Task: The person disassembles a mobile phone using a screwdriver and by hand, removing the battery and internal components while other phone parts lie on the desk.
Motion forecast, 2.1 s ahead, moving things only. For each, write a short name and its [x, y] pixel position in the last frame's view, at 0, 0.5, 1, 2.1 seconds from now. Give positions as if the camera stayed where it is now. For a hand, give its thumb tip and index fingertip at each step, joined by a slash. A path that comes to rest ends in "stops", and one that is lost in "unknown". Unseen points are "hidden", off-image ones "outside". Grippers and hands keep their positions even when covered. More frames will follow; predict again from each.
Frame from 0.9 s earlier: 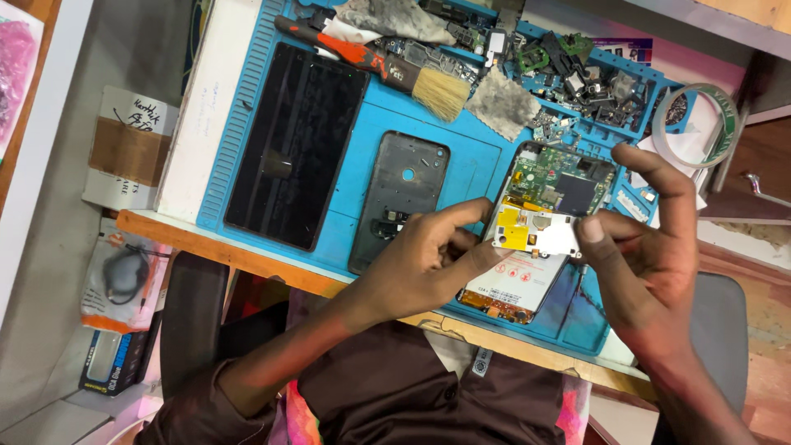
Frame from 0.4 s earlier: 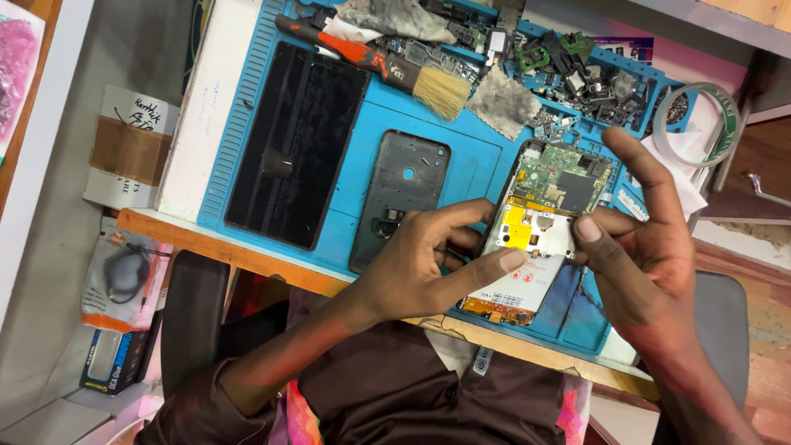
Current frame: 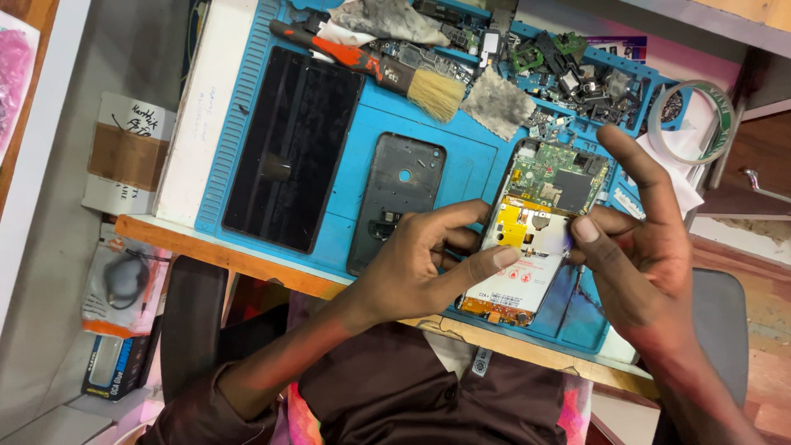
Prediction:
opened phone with exposed green circuit board and white battery: [533, 231] [547, 245] [541, 247] [526, 243]
left hand: [509, 261]/[514, 231] [516, 279]/[516, 255] [521, 281]/[523, 249] [509, 275]/[501, 245]
right hand: [581, 229]/[617, 139] [647, 199]/[599, 178] [618, 206]/[583, 196] [595, 194]/[595, 190]

